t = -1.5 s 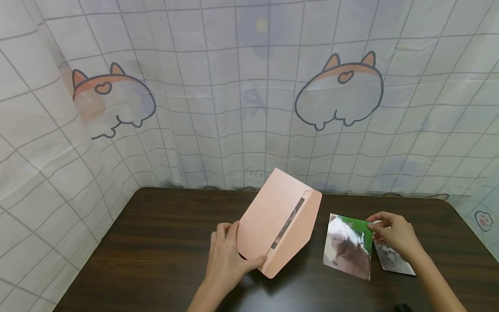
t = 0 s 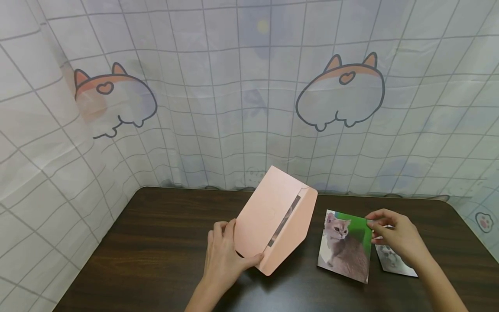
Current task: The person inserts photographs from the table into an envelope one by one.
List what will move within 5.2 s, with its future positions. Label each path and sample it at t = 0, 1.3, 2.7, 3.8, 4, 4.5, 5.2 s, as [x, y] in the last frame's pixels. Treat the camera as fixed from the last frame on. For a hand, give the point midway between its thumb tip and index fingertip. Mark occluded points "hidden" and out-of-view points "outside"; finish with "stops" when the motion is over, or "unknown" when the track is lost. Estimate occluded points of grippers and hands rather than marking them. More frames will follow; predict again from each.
cat photo with green background: [345, 245] [337, 246] [319, 242] [311, 240] [308, 240] [304, 237] [301, 235]
right hand: [362, 220] [355, 217] [335, 212] [330, 213] [329, 212] [327, 211] [325, 211]

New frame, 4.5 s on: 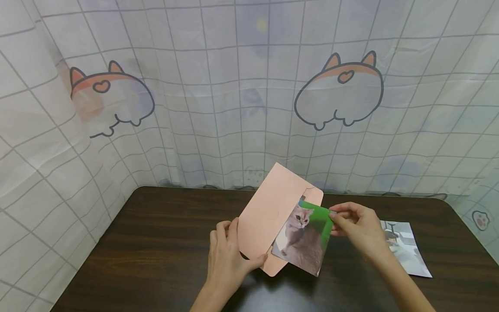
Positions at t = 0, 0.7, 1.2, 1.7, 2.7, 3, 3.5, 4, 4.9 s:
cat photo with green background: [302, 237] [300, 234] [297, 232] stops
right hand: [325, 210] [323, 211] [320, 210] [318, 208] [313, 208] [311, 208] stops

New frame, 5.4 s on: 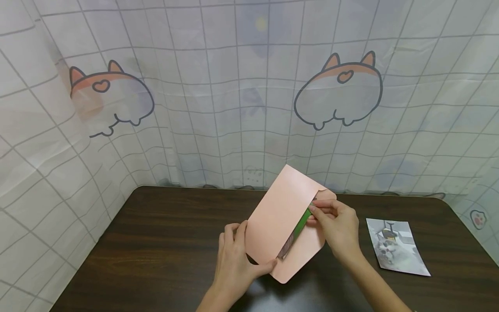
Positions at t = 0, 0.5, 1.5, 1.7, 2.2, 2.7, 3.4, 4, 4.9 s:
pink envelope: [287, 221] [285, 219] [289, 220] [290, 221] [291, 222] [289, 221] [288, 223] [291, 233] [293, 232]
right hand: [308, 203] [305, 211] [304, 214] [307, 213] [306, 213] [304, 211] [314, 210] [333, 201] [353, 201]

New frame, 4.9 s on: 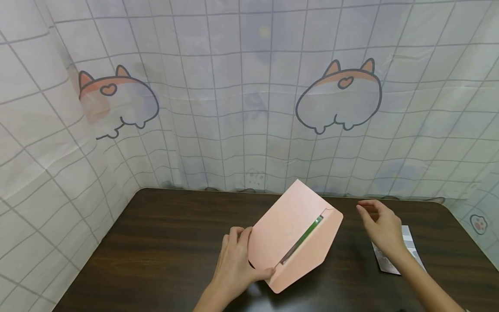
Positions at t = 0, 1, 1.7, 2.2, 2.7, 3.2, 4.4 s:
gray and white cat photo: [398, 251] [398, 251] [398, 251] [398, 251] [395, 250] [393, 249] [385, 246]
right hand: [353, 204] [379, 207] [396, 213] unknown

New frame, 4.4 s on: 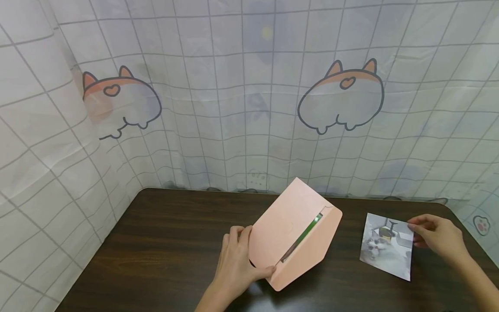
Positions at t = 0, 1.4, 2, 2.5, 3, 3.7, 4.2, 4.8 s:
pink envelope: [294, 233] [290, 230] [287, 227] [284, 225] [281, 224] [279, 222] [279, 222] [283, 224]
cat photo with green background: [302, 237] [299, 233] [296, 230] [293, 228] [292, 226] [288, 225] [289, 225] [293, 226]
gray and white cat photo: [388, 246] [382, 241] [378, 239] [373, 239] [366, 239] [355, 243] [346, 246] [334, 250]
left hand: [263, 243] [260, 241] [258, 238] [256, 237] stops
right hand: [403, 221] [403, 218] [398, 216] [393, 214] [386, 213] [375, 214] [365, 216] [353, 219]

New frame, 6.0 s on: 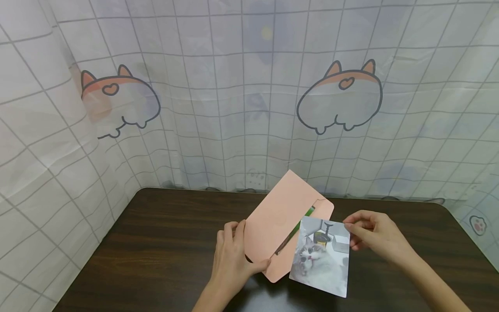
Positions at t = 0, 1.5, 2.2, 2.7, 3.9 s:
gray and white cat photo: [320, 256] [311, 249] [310, 244] [308, 238] [304, 235]
right hand: [340, 223] [336, 222] [338, 219] [332, 224] [324, 228]

